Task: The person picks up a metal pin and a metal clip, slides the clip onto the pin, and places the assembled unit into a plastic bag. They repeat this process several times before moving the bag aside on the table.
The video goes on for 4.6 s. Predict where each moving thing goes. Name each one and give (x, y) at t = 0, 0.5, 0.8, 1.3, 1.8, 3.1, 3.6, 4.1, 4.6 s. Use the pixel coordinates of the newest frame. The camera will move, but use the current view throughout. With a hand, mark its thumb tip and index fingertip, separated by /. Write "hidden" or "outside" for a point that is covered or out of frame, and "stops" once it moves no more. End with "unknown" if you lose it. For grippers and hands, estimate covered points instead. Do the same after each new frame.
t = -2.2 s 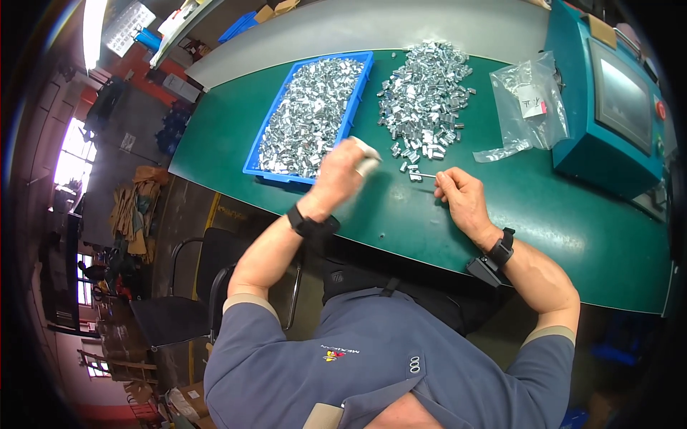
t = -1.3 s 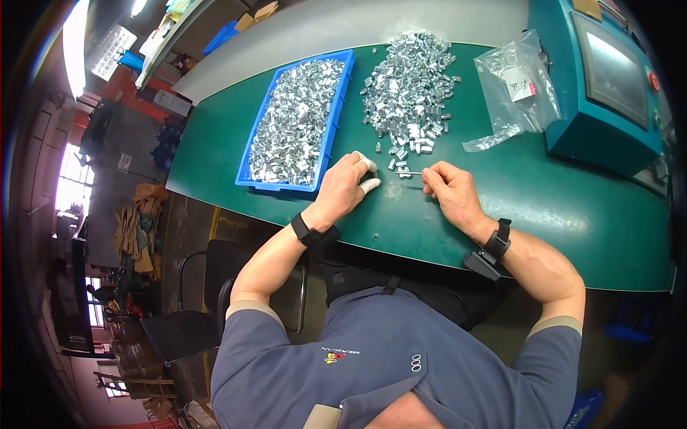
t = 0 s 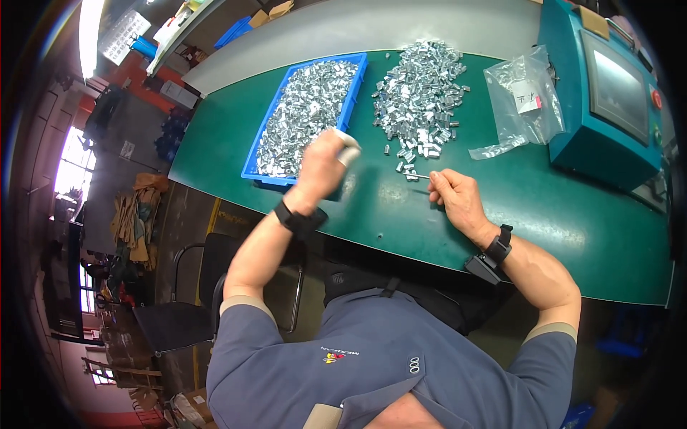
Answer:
thin metal pin: (422, 177) (421, 176) (420, 176) (417, 178) (422, 183) (422, 174) (409, 188) (415, 191) (413, 182)
small metal clip: (386, 149) (386, 149) (382, 157) (409, 176) hidden hidden hidden hidden hidden
small metal clip: hidden hidden hidden hidden hidden (398, 169) (389, 188) (409, 190) (351, 180)
left hand: (355, 151)/(353, 147) (373, 154)/(385, 139) (381, 164)/(383, 154) (405, 182)/(406, 172) (418, 189)/(417, 181) (395, 176)/(397, 161) (385, 195)/(388, 185) (406, 197)/(408, 189) (348, 185)/(347, 178)
right hand: (434, 172)/(431, 190) (430, 174)/(429, 191) (430, 174)/(428, 190) (427, 177)/(426, 188) (425, 178)/(429, 200) (435, 171)/(431, 191) (422, 186)/(425, 199) (419, 191)/(423, 205) (427, 181)/(426, 198)

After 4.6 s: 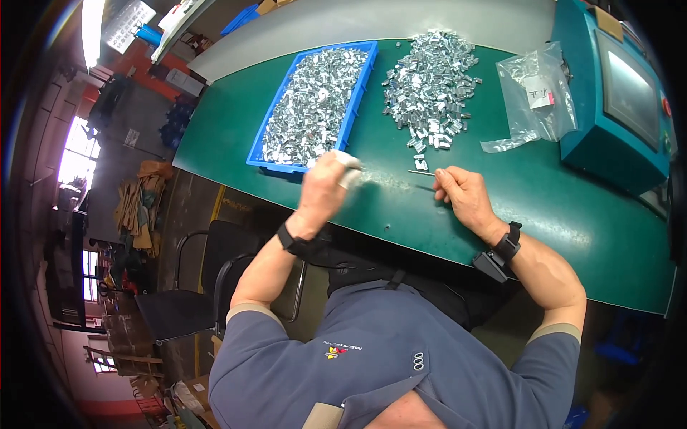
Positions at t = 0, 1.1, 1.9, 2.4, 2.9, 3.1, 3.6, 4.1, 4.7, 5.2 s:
thin metal pin: (423, 173) (420, 176) (423, 184) (422, 173) (424, 171) (420, 175) (422, 179) (423, 186) (421, 175) (433, 161)
small metal clip: (419, 165) (406, 175) (420, 185) (326, 161) hidden hidden hidden hidden hidden hidden
small metal clip: (424, 164) (424, 164) (424, 164) (424, 164) (418, 175) (417, 173) (424, 174) (432, 178) (384, 173) hidden
left hand: (356, 173)/(356, 166) (397, 183)/(401, 174) (414, 189)/(416, 180) (328, 166)/(325, 157) (403, 184)/(409, 173) (398, 182)/(401, 174) (403, 183)/(407, 176) (412, 188)/(415, 180) (380, 174)/(379, 168) (405, 167)/(407, 151)
right hand: (437, 172)/(435, 190) (435, 175)/(435, 185) (427, 183)/(433, 198) (436, 172)/(434, 190) (437, 171)/(435, 186) (434, 176)/(435, 186) (434, 180)/(433, 188) (432, 183)/(433, 196) (436, 174)/(434, 189) (447, 162)/(441, 179)

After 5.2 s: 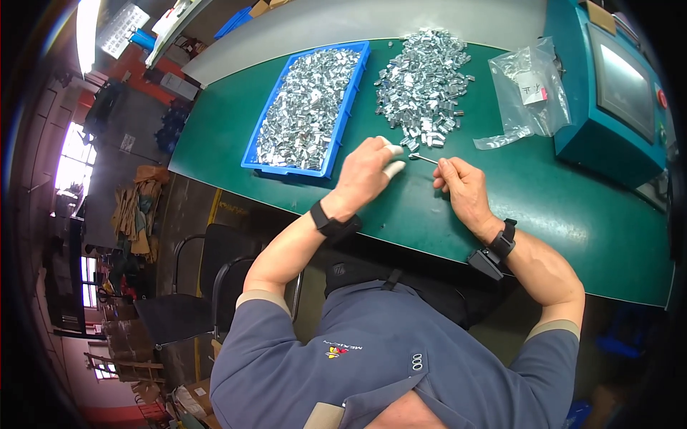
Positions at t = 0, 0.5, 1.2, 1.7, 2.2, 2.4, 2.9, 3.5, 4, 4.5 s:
thin metal pin: (427, 160) (420, 166) (423, 172) (417, 169) (418, 166) (419, 166) (418, 174) (419, 169) (429, 157) (428, 155)
small metal clip: (413, 157) (401, 163) (419, 171) hidden hidden hidden hidden hidden hidden hidden
small metal clip: hidden hidden hidden (404, 142) (404, 142) (401, 147) (408, 173) (382, 169) hidden hidden
small metal clip: hidden hidden hidden hidden hidden hidden (418, 149) (418, 149) (418, 149) (406, 170)
left hand: (399, 166)/(401, 150) (398, 168)/(398, 161) (414, 178)/(417, 169) (348, 163)/(347, 155) (398, 151)/(397, 139) (398, 152)/(399, 144) (404, 178)/(406, 171) (375, 173)/(377, 166) (388, 163)/(390, 147) (395, 182)/(404, 167)
right hand: (441, 160)/(436, 178) (436, 166)/(433, 179) (430, 173)/(430, 188) (433, 167)/(431, 183) (433, 166)/(430, 181) (433, 167)/(430, 181) (429, 173)/(427, 184) (435, 167)/(431, 182) (445, 158)/(439, 173) (444, 157)/(438, 172)

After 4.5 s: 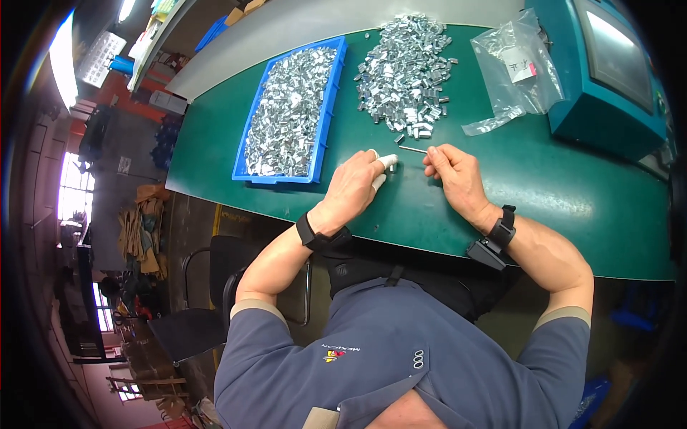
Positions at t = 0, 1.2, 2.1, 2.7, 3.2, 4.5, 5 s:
thin metal pin: (413, 149) (412, 170) (416, 175) (416, 158) (413, 151) (415, 172) (409, 165)
small metal clip: (392, 167) (404, 171) (408, 179) hidden hidden hidden hidden
small metal clip: (399, 138) (399, 138) (399, 138) (399, 138) (389, 155) (409, 173) (372, 169)
left hand: (384, 179)/(391, 163) (399, 177)/(401, 166) (409, 184)/(407, 175) (310, 144)/(303, 134) (388, 166)/(389, 149) (405, 176)/(405, 168) (369, 172)/(366, 165)
right hand: (430, 150)/(426, 165) (420, 160)/(424, 181) (419, 165)/(429, 177) (433, 145)/(434, 168) (429, 147)/(429, 162) (419, 164)/(427, 182) (424, 157)/(427, 177)

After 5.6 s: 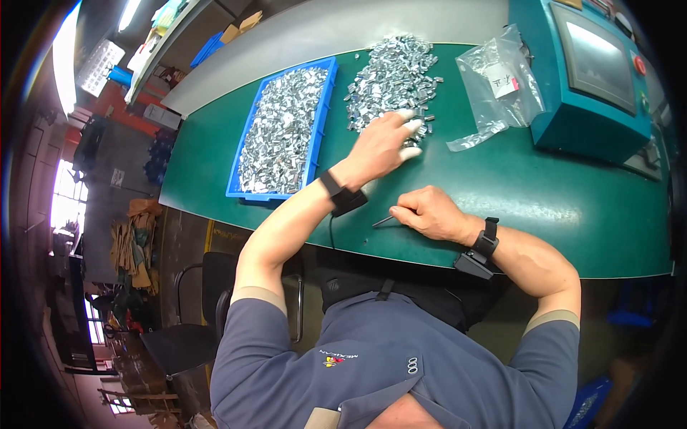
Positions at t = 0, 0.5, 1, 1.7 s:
thin metal pin: (383, 221) (383, 217) (387, 201) (393, 192)
left hand: (416, 151)/(421, 122) (392, 161)/(403, 145) (376, 178)/(380, 162) (372, 206)/(371, 193)
right hand: (392, 213)/(405, 216) (392, 210)/(406, 215) (399, 193)/(408, 204) (408, 190)/(409, 191)

